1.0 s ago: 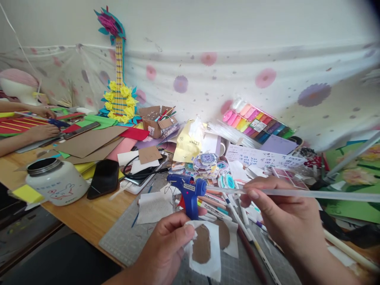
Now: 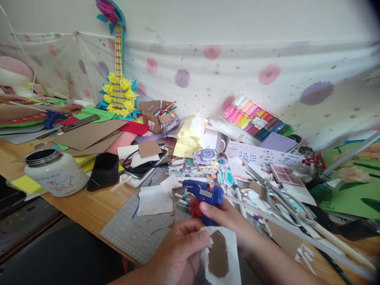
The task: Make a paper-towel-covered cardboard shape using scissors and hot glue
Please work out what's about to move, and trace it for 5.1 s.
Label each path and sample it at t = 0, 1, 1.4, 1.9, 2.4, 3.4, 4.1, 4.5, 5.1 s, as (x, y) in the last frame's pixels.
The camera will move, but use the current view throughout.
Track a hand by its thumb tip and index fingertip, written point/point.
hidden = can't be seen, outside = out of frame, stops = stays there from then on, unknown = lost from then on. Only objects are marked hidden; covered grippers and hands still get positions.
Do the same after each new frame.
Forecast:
blue hot glue gun: (205, 195) (230, 200) (228, 202) (226, 207) (223, 211) (217, 217) (235, 207) (235, 205) (256, 214)
long translucent glue stick: (291, 230) (310, 213) (309, 213) (305, 215) (303, 227) (298, 248) (303, 217) (311, 218) outside
cardboard oval with paper towel wrapping: (218, 255) (179, 200) (179, 197) (175, 193) (176, 193) (174, 190) (183, 203) (180, 199) (183, 198)
left hand: (209, 231)/(209, 239) (177, 189)/(176, 194) (175, 187)/(175, 192) (173, 185)/(171, 190) (172, 184)/(172, 188) (170, 183)/(170, 186) (179, 192)/(179, 201) (177, 188)/(177, 195) (181, 189)/(178, 192)
right hand: (199, 203)/(194, 206) (222, 216)/(222, 217) (222, 217)/(223, 221) (221, 222)/(225, 233) unknown

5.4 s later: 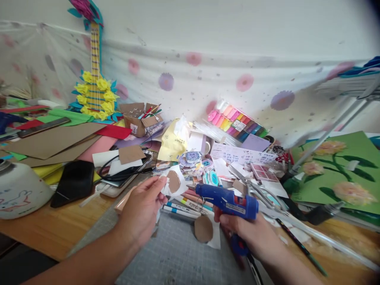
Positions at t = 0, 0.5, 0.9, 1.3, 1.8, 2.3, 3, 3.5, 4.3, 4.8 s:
blue hot glue gun: (230, 203) (229, 221) (228, 221) (224, 224) (227, 222) (226, 221) (225, 191) (197, 192) (195, 190) (199, 194)
long translucent glue stick: (315, 235) (290, 242) (288, 245) (281, 248) (283, 250) (286, 247) (324, 258) (296, 241) (308, 211) (300, 236)
cardboard oval with paper towel wrapping: (173, 181) (177, 193) (177, 192) (176, 190) (177, 191) (177, 192) (198, 212) (208, 225) (208, 225) (197, 214)
left hand: (169, 176)/(167, 179) (174, 188)/(174, 193) (174, 190)/(175, 193) (173, 190)/(174, 193) (174, 191)/(174, 194) (175, 190)/(175, 194) (193, 208)/(194, 205) (203, 220)/(202, 221) (201, 220)/(196, 229) unknown
right hand: (220, 215)/(218, 219) (216, 231)/(218, 233) (217, 230)/(222, 234) (217, 234)/(214, 245) (216, 230)/(217, 240) (216, 232)/(217, 236) (220, 188)/(209, 192) (204, 199)/(198, 197) (228, 194)/(231, 205) (215, 195)/(206, 208)

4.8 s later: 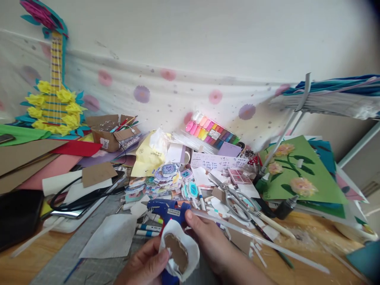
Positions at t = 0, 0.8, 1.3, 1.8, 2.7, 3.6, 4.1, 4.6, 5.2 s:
blue hot glue gun: (172, 214) (332, 213) (199, 214) (185, 237) (195, 234) (240, 240) (267, 243) stops
long translucent glue stick: (261, 241) outside (261, 216) (230, 247) (246, 250) (358, 274) outside hidden hidden
cardboard oval with paper towel wrapping: (168, 237) (156, 223) (143, 215) (146, 219) (149, 221) (156, 227) (160, 231) (152, 238) (166, 258)
right hand: (188, 212)/(180, 227) (313, 203)/(319, 207) (201, 228)/(200, 231) (191, 255)/(184, 250) (197, 251)/(193, 246) unknown

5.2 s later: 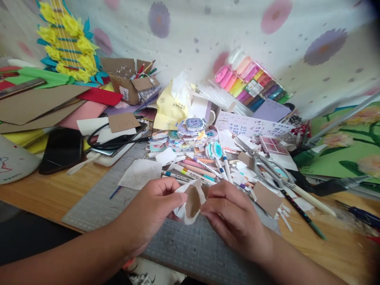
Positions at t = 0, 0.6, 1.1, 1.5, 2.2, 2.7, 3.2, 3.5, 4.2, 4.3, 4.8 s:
cardboard oval with paper towel wrapping: (192, 202) (195, 198) (193, 195) (197, 199) (189, 187) (186, 187) (190, 191) (194, 187) (196, 205) (192, 210) (180, 208)
left hand: (191, 194)/(178, 204) (194, 192)/(186, 204) (194, 191)/(183, 203) (195, 193)/(187, 205) (190, 183)/(185, 195) (186, 184)/(185, 190) (193, 185)/(186, 196) (199, 180)/(195, 185) (202, 197)/(196, 206) (198, 202)/(192, 210) (185, 198)/(178, 205)
right hand: (209, 211)/(201, 214) (209, 207)/(208, 207) (201, 209)/(201, 209) (205, 216)/(212, 176) (207, 204)/(196, 189) (211, 202)/(195, 186) (207, 205)/(193, 177) (213, 197)/(199, 173) (214, 198)/(196, 184) (212, 201)/(193, 188) (201, 197)/(184, 185)

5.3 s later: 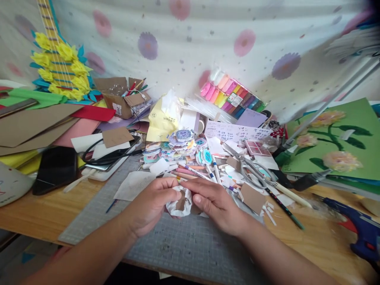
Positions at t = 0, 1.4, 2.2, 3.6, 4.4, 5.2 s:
cardboard oval with paper towel wrapping: (180, 203) (182, 193) (191, 192) (205, 188) (217, 171) (201, 193)
white paper towel square: (133, 185) (133, 185) (133, 185) (133, 185) (141, 190) (192, 204)
left hand: (186, 195)/(185, 198) (187, 186)/(185, 190) (192, 186)/(197, 186) (167, 184)/(175, 171) (138, 181)/(148, 170) (200, 176)/(203, 179)
right hand: (193, 201)/(179, 185) (183, 233)/(181, 174) (191, 218)/(185, 176) (202, 211)/(199, 176) (218, 175)/(212, 166) (198, 207)/(197, 181)

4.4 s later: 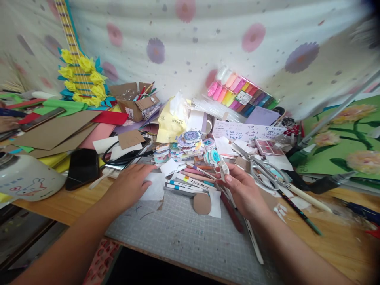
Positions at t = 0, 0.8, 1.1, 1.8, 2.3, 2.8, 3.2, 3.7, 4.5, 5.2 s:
cardboard oval with paper towel wrapping: (224, 171) (208, 192) (205, 194) (206, 189) (210, 184) (212, 182) (218, 174) (215, 179) stops
white paper towel square: (153, 187) (200, 201) (198, 196) (205, 190) (205, 183) (202, 182) (214, 169) (216, 174) stops
left hand: (150, 179)/(159, 169) (208, 176)/(211, 179) (207, 176)/(209, 178) (209, 191)/(206, 176) (209, 185)/(213, 176) (202, 169)/(208, 169) (215, 166)/(221, 162) (216, 174)/(218, 173) (218, 178)/(218, 183) (216, 175)/(218, 175)
right hand: (226, 175)/(220, 166) (206, 206)/(205, 181) (204, 208)/(199, 183) (209, 186)/(210, 184) (217, 185)/(216, 171) (225, 186)/(224, 187) (229, 184)/(221, 184) (225, 168)/(224, 159) (223, 171)/(225, 163) (233, 166)/(231, 160)

